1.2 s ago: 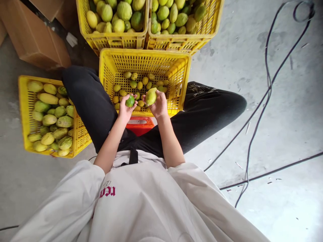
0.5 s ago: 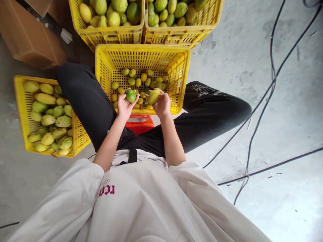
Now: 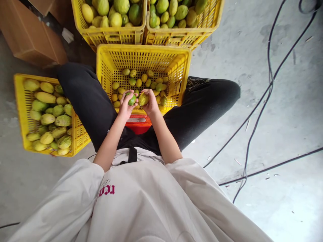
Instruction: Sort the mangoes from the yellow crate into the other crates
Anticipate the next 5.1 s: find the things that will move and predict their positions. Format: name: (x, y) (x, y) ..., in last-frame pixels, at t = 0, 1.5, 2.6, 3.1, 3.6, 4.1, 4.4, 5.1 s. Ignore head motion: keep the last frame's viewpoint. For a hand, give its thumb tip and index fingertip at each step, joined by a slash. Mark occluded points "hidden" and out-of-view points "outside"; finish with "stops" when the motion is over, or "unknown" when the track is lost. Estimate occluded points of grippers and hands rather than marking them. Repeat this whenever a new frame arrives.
round glossy green mango: (132, 99) (129, 103) (131, 100) (131, 98) (129, 99) (123, 97) (122, 100) (127, 98)
oblong yellow mango: (143, 99) (148, 99) (147, 97) (147, 96) (148, 96) (150, 95) (149, 98) (144, 100)
left hand: (132, 90)/(131, 90) (125, 91)/(129, 95) (132, 92)/(128, 94) (126, 91)/(130, 92) (132, 93)/(128, 94) (117, 87)/(124, 89) (121, 87)/(123, 93) (121, 91)/(125, 92)
right hand: (143, 88)/(144, 91) (151, 85)/(146, 92) (145, 89)/(147, 89) (151, 87)/(147, 87) (142, 89)/(146, 89) (154, 86)/(148, 85) (150, 81)/(147, 88) (141, 90)/(144, 94)

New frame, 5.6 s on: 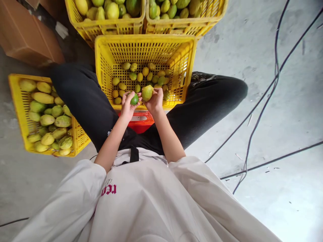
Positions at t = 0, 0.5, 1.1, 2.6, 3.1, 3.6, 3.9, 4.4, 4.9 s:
round glossy green mango: (134, 99) (128, 95) (128, 95) (133, 95) (134, 93) (134, 95) (134, 94) (132, 94) (128, 97)
left hand: (132, 88)/(131, 92) (122, 89)/(126, 90) (120, 91)/(126, 87) (128, 90)/(133, 88) (127, 91)/(133, 86) (127, 92)/(135, 89) (130, 89)/(132, 86) (122, 91)/(128, 86) (126, 87)/(127, 88)
right hand: (152, 81)/(148, 88) (145, 80)/(146, 86) (148, 83)/(143, 85) unknown

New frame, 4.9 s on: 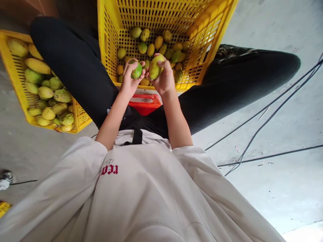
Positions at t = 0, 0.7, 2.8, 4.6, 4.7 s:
left hand: (134, 56)/(135, 58) (129, 52)/(131, 55) (142, 57)/(140, 61) (130, 61)/(136, 59) (130, 62)/(137, 59)
right hand: (157, 60)/(158, 55) (167, 54)/(163, 47) (165, 51)/(158, 63) (158, 55)/(157, 61) unknown

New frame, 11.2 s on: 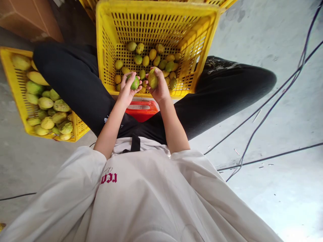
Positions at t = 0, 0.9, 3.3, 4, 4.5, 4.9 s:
left hand: (133, 71)/(133, 70) (140, 78)/(137, 73) (145, 92)/(144, 92) (144, 83)/(142, 77) (143, 81)/(138, 75) (145, 69)/(140, 68)
right hand: (169, 58)/(153, 70) (146, 72)/(148, 74) (146, 86)/(147, 84) (149, 74)/(152, 68) (148, 75)/(152, 68) (155, 64)/(153, 62)

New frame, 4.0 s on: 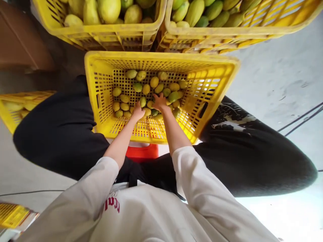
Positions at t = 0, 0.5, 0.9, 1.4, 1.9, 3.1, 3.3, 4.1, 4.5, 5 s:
pale green mango: (143, 101) (139, 102) (140, 106) (133, 105) (122, 129) (123, 153) (123, 151) (120, 144) (123, 147) (128, 136)
small dark green mango: (153, 98) (152, 98) (153, 99) (152, 99) (152, 118) (157, 140) (153, 142) (155, 130) (155, 136) (155, 126)
left hand: (144, 110)/(142, 102) (143, 107)/(138, 100) (145, 100)/(140, 99) (131, 95)/(132, 97) (132, 112)/(124, 115) (126, 139)/(122, 134) (129, 135)/(123, 132) (122, 128)/(119, 127) (131, 133)/(127, 130) (124, 124)/(128, 121)
right hand: (150, 101)/(153, 96) (149, 101)/(153, 95) (156, 94)/(154, 91) (156, 88)/(152, 89) (151, 99)/(152, 109) (155, 133)/(160, 130) (147, 134)/(152, 129) (155, 123)/(160, 120) (149, 129)/(159, 126) (158, 117)/(158, 117)

